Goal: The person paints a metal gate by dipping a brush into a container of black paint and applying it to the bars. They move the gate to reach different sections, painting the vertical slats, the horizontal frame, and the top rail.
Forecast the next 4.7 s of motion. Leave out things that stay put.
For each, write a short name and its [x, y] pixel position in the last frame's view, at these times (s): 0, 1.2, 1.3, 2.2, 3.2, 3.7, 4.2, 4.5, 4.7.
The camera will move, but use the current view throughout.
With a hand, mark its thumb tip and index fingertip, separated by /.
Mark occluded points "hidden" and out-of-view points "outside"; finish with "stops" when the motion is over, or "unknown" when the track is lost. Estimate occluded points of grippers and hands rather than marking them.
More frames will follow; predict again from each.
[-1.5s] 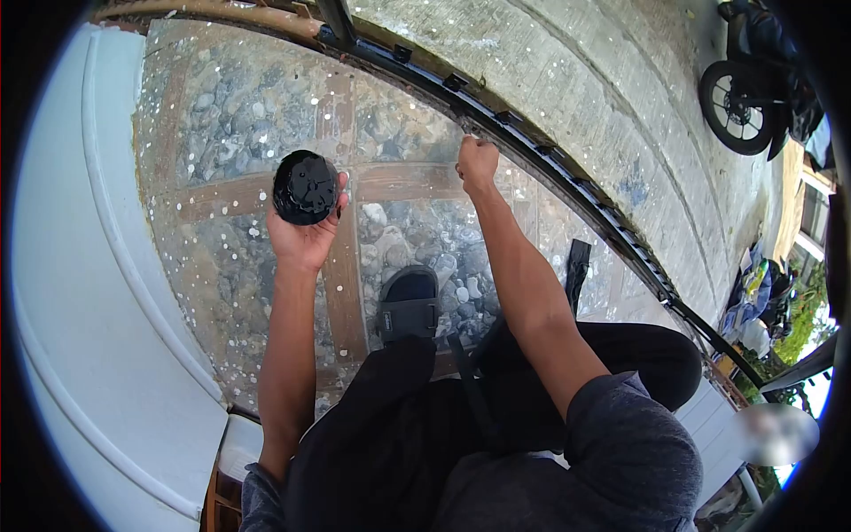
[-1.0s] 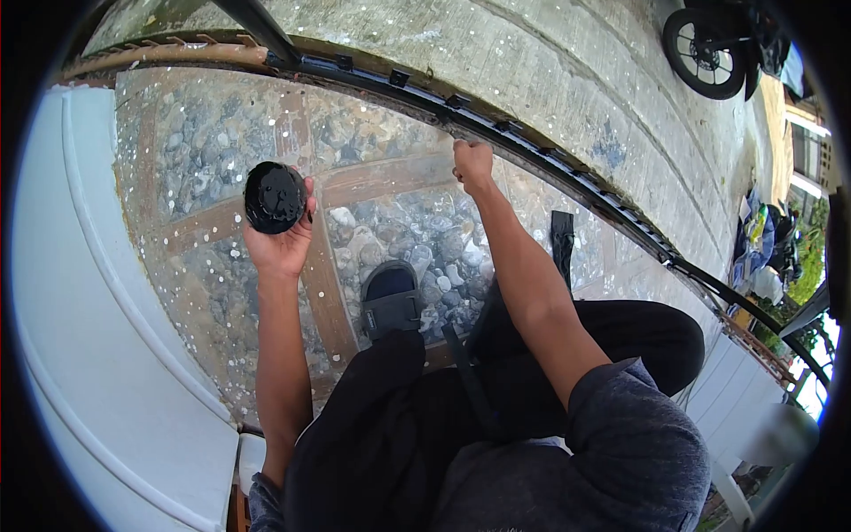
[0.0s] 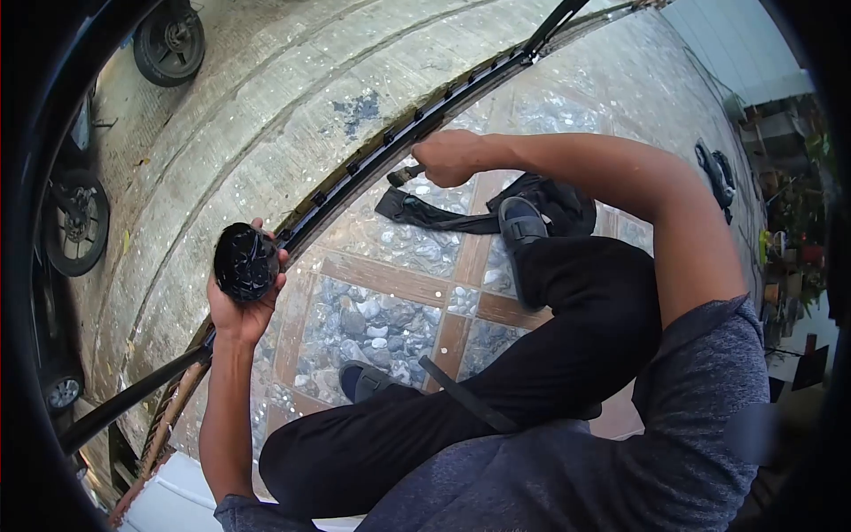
black paint container: [246, 262] [486, 111] [486, 113] [470, 95] [520, 99] [540, 86] [529, 80] [515, 86] [504, 90]
paintbrush with gray handle: [416, 170] [513, 79] [506, 82] [566, 108] [564, 87] [574, 89] [572, 76] [550, 72] [536, 72]
left hand: [222, 244]/[257, 219] [476, 91]/[486, 102] [475, 94]/[487, 103] [454, 85]/[474, 79] [505, 88]/[519, 89] [530, 75]/[542, 79] [519, 71]/[532, 73] [505, 76]/[517, 78] [493, 80]/[505, 80]
right hand: [434, 168]/[439, 168] [514, 82]/[510, 82] [507, 85]/[503, 85] [573, 121]/[565, 122] [577, 95]/[570, 93] [586, 94]/[577, 103] [578, 83]/[570, 88] [550, 75]/[545, 82] [536, 74]/[532, 79]

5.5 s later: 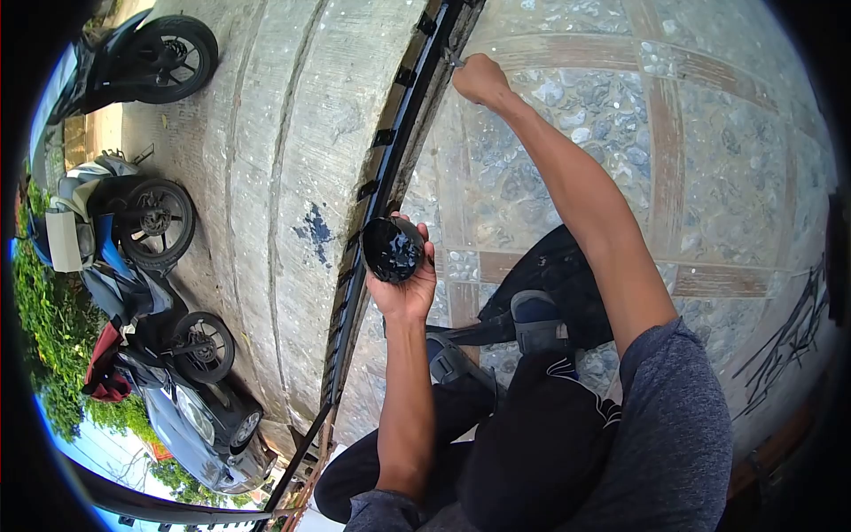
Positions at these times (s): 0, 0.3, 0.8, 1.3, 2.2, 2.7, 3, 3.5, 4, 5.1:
black paint container: [394, 249] [394, 253] [395, 266] [397, 287] [397, 319] [391, 340] [388, 348] [392, 346] [390, 348] [396, 337]
paintbrush with gray handle: [456, 61] [458, 62] [440, 95] [438, 119] [417, 172] [411, 209] [395, 232] [404, 205] [425, 157] [444, 118]
left hand: [369, 240]/[390, 213] [372, 246]/[393, 219] [375, 258]/[396, 228] [374, 279]/[397, 252] [376, 312]/[396, 283] [371, 334]/[388, 305] [368, 343]/[384, 312] [373, 342]/[389, 312] [370, 343]/[387, 313] [377, 330]/[396, 300]
right hand: [463, 78]/[466, 80] [463, 80]/[467, 80] [444, 113]/[448, 112] [448, 141]/[448, 139] [420, 191]/[426, 190] [411, 226]/[415, 226] [403, 248]/[406, 243] [410, 223]/[414, 220] [439, 169]/[440, 168] [450, 141]/[453, 142]

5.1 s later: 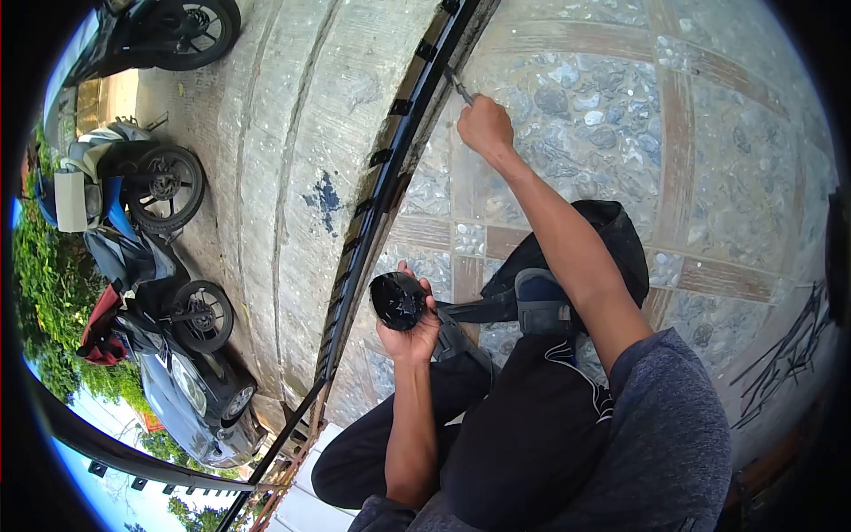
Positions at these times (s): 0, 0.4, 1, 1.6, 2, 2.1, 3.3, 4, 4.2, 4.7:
black paint container: [398, 301] [394, 295] [395, 291] [397, 284] [398, 280] [398, 280] [398, 282] [400, 289] [402, 290] [400, 297]
paintbrush with gray handle: [461, 90] [472, 67] [467, 69] [500, 14] [496, 10] [492, 7] outside [496, 4] outside outside
right hand: [465, 112]/[469, 115] [471, 88]/[472, 92] [473, 85]/[476, 91] [502, 30]/[502, 35] [494, 22]/[498, 28] [488, 16]/[489, 25] [477, 11]/[479, 12] [495, 13]/[495, 22] outside/[485, 4] outside/[485, 3]

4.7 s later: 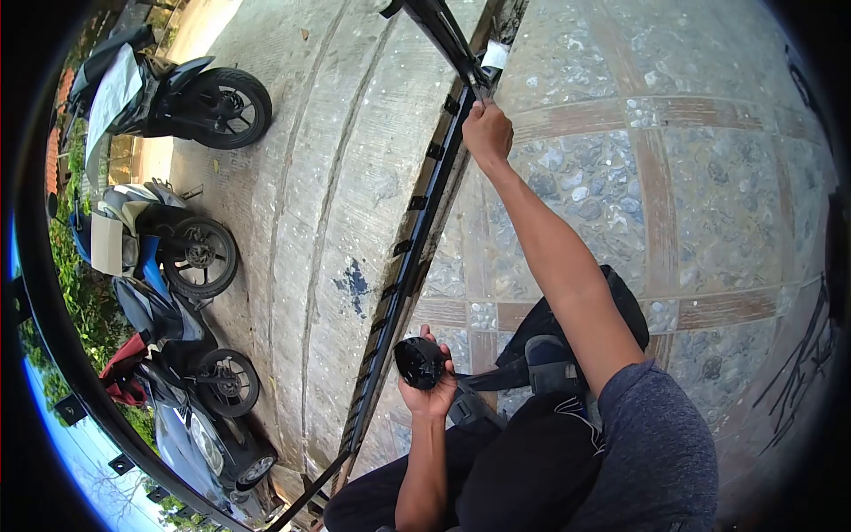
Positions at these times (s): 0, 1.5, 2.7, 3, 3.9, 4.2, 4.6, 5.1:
black paint container: [420, 363] hidden [429, 371] [437, 370] [447, 367] [437, 368] [425, 371] [428, 362]
paintbrush with gray handle: [481, 96] [436, 40] [466, 57] [505, 171] [572, 211] [502, 172] [463, 177] [477, 160]
right hand: [476, 101]/[475, 108] [439, 49]/[436, 53] [479, 72]/[463, 75] [528, 198]/[506, 201] [585, 240]/[565, 235] [514, 183]/[509, 177] [467, 186]/[466, 176] [482, 171]/[478, 170]

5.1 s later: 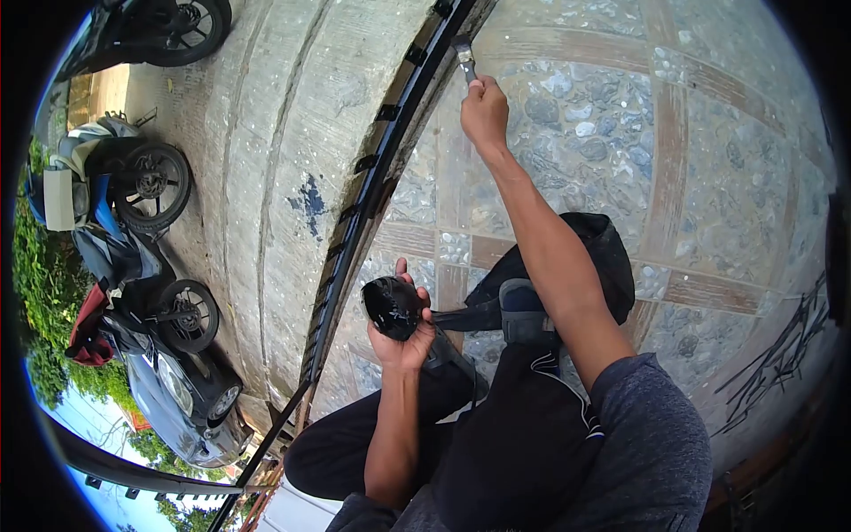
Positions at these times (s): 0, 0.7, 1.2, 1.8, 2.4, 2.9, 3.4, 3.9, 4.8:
black paint container: [392, 307] [385, 301] [384, 304] [390, 312] [396, 338] [366, 368] [262, 471] [250, 452] [227, 470]
paintbrush with gray handle: [469, 69] [448, 89] [430, 78] [432, 101] [419, 110] [475, 168] [408, 340] hidden outside
left hand: [373, 293]/[402, 263] [363, 287]/[394, 256] [363, 289]/[394, 258] [365, 298]/[395, 265] [371, 327]/[397, 293] [341, 365]/[361, 329] [242, 466]/[242, 448] [237, 448]/[230, 446] [219, 471]/[218, 456]
right hand: [474, 83]/[468, 81] [457, 107]/[445, 105] [435, 89]/[440, 96] [443, 105]/[449, 110] [426, 117]/[430, 115] [500, 189]/[490, 178] [403, 351]/[405, 343] unknown

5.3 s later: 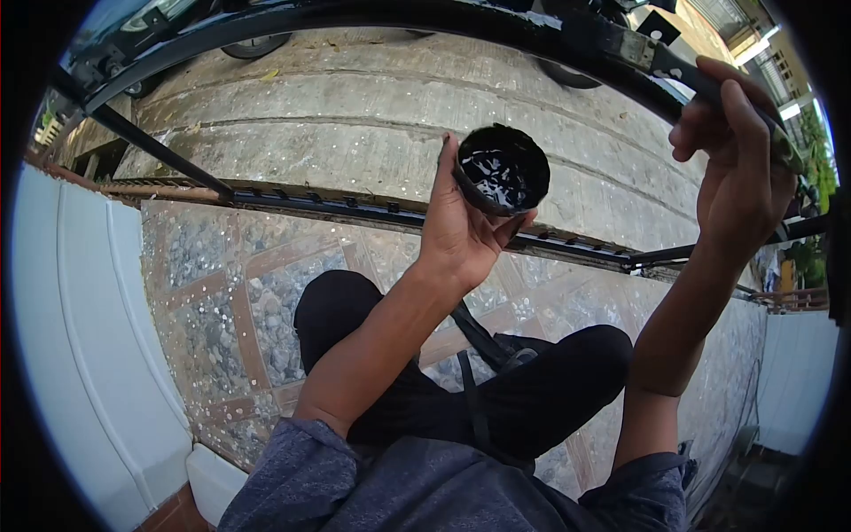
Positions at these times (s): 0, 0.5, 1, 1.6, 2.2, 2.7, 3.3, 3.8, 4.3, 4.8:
black paint container: [501, 170] [430, 158] [462, 151] [472, 172] [500, 153] [510, 164] [757, 237] hidden hidden hidden
paintbrush with gray handle: [672, 66] hidden hidden [678, 211] [663, 194] [646, 184] [823, 296] hidden hidden hidden
left hand: [445, 136]/[500, 149] [428, 132]/[468, 125] [459, 132]/[495, 129] [440, 141]/[494, 139] [443, 140]/[498, 140] [455, 146]/[508, 153] [744, 174]/[774, 209] unknown
right hand: [742, 87]/[711, 62] [736, 213]/[725, 196] [728, 251]/[719, 232] [709, 228]/[696, 204] [697, 214]/[690, 196] [673, 205]/[671, 188] [826, 316]/[827, 310] unknown

